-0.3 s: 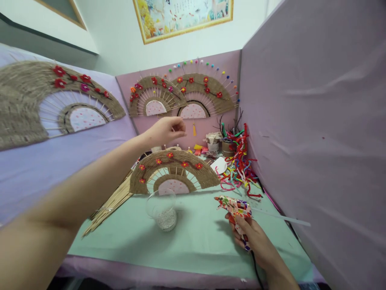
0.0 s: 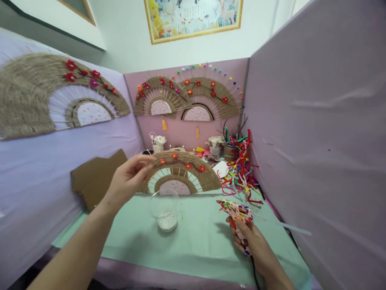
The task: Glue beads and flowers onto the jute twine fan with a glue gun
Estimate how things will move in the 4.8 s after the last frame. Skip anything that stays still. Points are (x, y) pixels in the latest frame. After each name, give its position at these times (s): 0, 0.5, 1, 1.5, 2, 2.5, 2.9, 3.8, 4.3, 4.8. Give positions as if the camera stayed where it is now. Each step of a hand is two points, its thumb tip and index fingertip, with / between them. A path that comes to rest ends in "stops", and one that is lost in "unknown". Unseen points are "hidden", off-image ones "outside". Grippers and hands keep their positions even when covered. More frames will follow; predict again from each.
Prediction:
floral patterned glue gun: (239, 215) (215, 206) (214, 218) stops
left hand: (154, 167)/(156, 163) (139, 205)/(138, 197) (142, 209)/(142, 201) (141, 210)/(142, 203) (141, 210)/(143, 204) (142, 210)/(143, 204) (142, 210)/(144, 204) (149, 166)/(153, 160) (155, 157)/(157, 152) (153, 158)/(156, 153)
right hand: (236, 217)/(230, 224) (219, 214)/(216, 209) (212, 186)/(211, 182) (193, 149)/(192, 149) stops

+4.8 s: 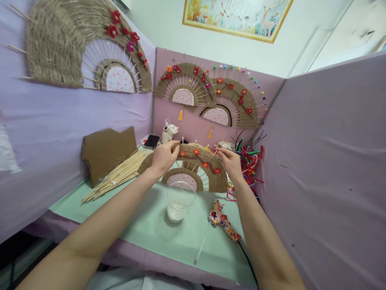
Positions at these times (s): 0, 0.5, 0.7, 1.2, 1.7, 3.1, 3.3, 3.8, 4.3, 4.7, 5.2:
floral patterned glue gun: (220, 217) (220, 217) (220, 217) (220, 217) (220, 217) (220, 217) (220, 217) (217, 215) (232, 213) (275, 227) (259, 224)
left hand: (178, 147)/(180, 142) (176, 147)/(179, 143) (173, 152)/(176, 148) (164, 170)/(167, 167) (163, 172)/(165, 169) (160, 175)/(162, 172) (154, 182)/(155, 178) (147, 193)/(150, 189) (147, 193)/(150, 190) (148, 191)/(149, 185) (185, 187)/(184, 190)
right hand: (218, 151)/(215, 149) (222, 151)/(220, 145) (222, 153)/(221, 145) (221, 153)/(220, 147) (221, 153)/(220, 148) (231, 157)/(230, 150) (239, 195)/(237, 187) (223, 230)/(221, 213) (234, 223)/(234, 211) (261, 229)/(260, 236) (249, 228)/(247, 237)

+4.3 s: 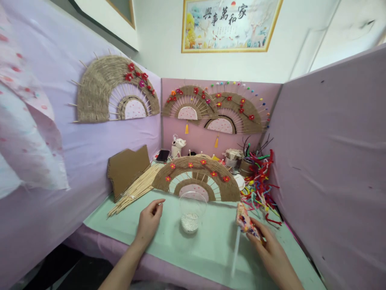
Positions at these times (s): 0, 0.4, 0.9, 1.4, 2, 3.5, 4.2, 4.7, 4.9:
floral patterned glue gun: (246, 222) (292, 233) (277, 232) (274, 232) (272, 232) (244, 176) (162, 146) (162, 148) (164, 149)
left hand: (162, 204)/(164, 201) (163, 202)/(164, 197) (196, 196)/(195, 199) (201, 206)/(201, 210) (195, 216)/(193, 216) (160, 164)/(158, 165) (157, 162)/(156, 161) stops
right hand: (250, 232)/(249, 219) (278, 237)/(279, 245) (267, 238)/(267, 248) (263, 240)/(267, 254) (261, 239)/(262, 246) (243, 184)/(256, 199) (168, 153)/(178, 158) (166, 156)/(177, 159) (168, 157)/(178, 160)

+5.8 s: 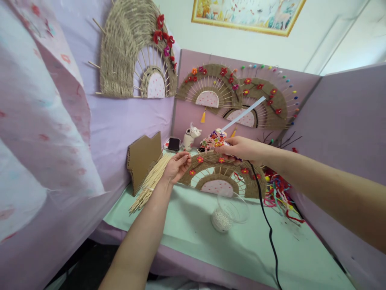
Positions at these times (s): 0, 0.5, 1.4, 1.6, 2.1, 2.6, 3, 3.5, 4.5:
floral patterned glue gun: (216, 142) (213, 138) (206, 140) stops
small white bead: (189, 154) (188, 153) (181, 150) stops
left hand: (188, 156)/(187, 154) (187, 154)/(185, 152) (181, 151)/(179, 150) stops
right hand: (213, 150)/(224, 155) (208, 147)/(220, 152) (201, 145)/(213, 152) (200, 146)/(214, 152) stops

